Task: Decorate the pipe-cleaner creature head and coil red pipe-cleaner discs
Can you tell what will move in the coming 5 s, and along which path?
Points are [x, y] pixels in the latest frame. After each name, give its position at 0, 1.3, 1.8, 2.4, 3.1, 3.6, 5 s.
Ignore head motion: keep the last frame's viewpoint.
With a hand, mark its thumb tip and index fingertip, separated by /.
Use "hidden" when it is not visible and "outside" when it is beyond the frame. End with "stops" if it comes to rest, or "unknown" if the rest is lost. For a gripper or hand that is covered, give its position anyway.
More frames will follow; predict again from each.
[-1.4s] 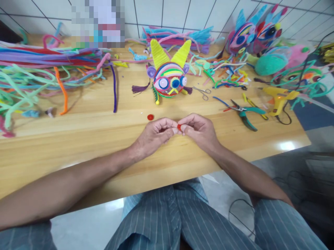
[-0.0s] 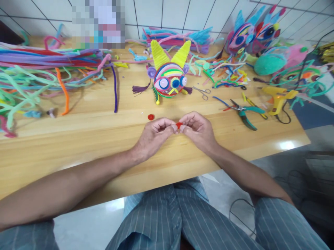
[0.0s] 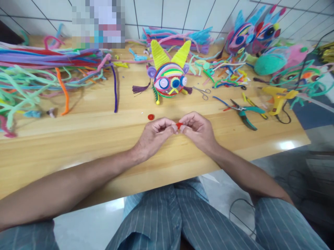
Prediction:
red coiled pipe-cleaner disc: [179, 126] [177, 129] [180, 126] [178, 123] [180, 130] [182, 136] [151, 119]
left hand: [179, 127]/[176, 132] [179, 128]/[173, 135] [180, 130]/[178, 133] [178, 121]/[171, 129] [155, 125]/[151, 131] [160, 136]/[158, 141] [149, 120]/[147, 120]
right hand: [177, 128]/[180, 123] [176, 132]/[176, 127] [179, 127]/[180, 122] [177, 123]/[178, 121] [178, 138]/[180, 142] [192, 125]/[193, 123] [240, 130]/[236, 128]

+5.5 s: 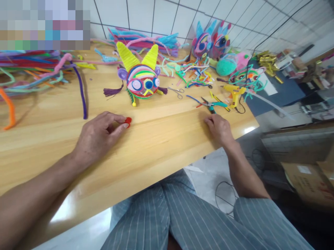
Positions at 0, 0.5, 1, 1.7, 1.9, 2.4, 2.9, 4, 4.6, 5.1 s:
red coiled pipe-cleaner disc: [128, 122] [124, 125] [124, 125] [124, 125] [125, 126] [119, 122] [118, 122] [115, 117] [120, 120] [122, 120]
left hand: [126, 125]/[126, 124] [121, 121]/[123, 123] [125, 129]/[128, 123] [127, 129]/[125, 124] [122, 128]/[124, 125] [119, 125]/[122, 120] [118, 125]/[121, 120] [112, 123]/[115, 114] [119, 121]/[123, 121] [120, 121]/[121, 121]

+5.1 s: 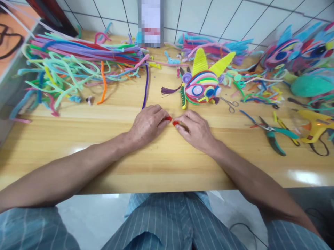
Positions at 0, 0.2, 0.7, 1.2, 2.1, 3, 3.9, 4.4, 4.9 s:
red coiled pipe-cleaner disc: [169, 119] [169, 119] [168, 118] [173, 120] stops
red coiled pipe-cleaner disc: [175, 123] [177, 124] [182, 121] [183, 122] [188, 122] stops
pipe-cleaner creature head with yellow horns: [202, 86] [202, 86] [202, 86] [202, 86] [202, 86] [202, 87] [204, 92] [202, 92] [201, 93]
left hand: [168, 119]/[167, 119] [169, 119]/[169, 119] [164, 121]/[168, 115] [172, 123]/[170, 120] [172, 123]/[176, 122] [188, 96]/[182, 93] [186, 107]/[188, 91] [185, 108]/[187, 90] [188, 112]/[187, 88]
right hand: [178, 124]/[173, 123] [179, 124]/[177, 125] [186, 122]/[183, 121] [184, 122]/[182, 122] [194, 122]/[195, 128] [228, 77]/[215, 87] [228, 90]/[215, 89] [224, 89]/[212, 90] [226, 91]/[215, 90]

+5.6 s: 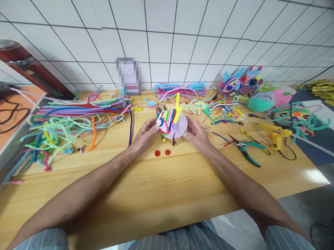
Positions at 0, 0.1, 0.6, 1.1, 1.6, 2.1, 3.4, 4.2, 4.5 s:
left hand: [160, 126]/[159, 121] [160, 124]/[157, 121] [168, 136]/[165, 121] [169, 134]/[162, 119] [170, 130]/[162, 119] [169, 130]/[163, 121] [170, 131]/[164, 121] [190, 168]/[187, 157] [186, 168]/[187, 144]
right hand: [182, 134]/[182, 118] [180, 133]/[181, 117] [179, 130]/[184, 119] [177, 133]/[181, 117] [179, 131]/[181, 116] [178, 132]/[180, 116] [178, 133]/[183, 117] [173, 134]/[173, 133] [187, 151]/[183, 154]

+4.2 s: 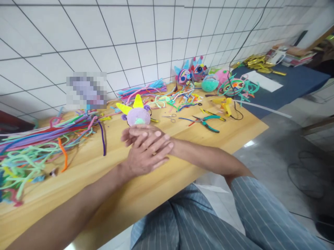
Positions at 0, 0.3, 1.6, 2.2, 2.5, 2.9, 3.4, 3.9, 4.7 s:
left hand: [158, 151]/[155, 144] [155, 152]/[149, 132] [167, 170]/[168, 173] [166, 169]/[168, 172] [167, 170]/[169, 172] [169, 170]/[170, 171] stops
right hand: [134, 127]/[134, 127] [149, 137]/[146, 140] unknown

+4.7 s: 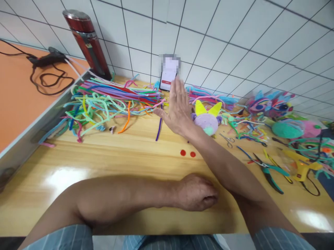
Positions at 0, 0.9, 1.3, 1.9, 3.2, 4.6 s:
left hand: [216, 202]/[213, 201] [215, 202]/[212, 202] [215, 203]/[211, 202] [217, 203]/[212, 203] [214, 201]/[209, 201] [226, 163]/[223, 152]
right hand: [153, 111]/[167, 87] [185, 86]/[175, 84] [175, 110]/[170, 110] [180, 118]/[174, 119] [176, 126]/[178, 132] [208, 161]/[204, 154]

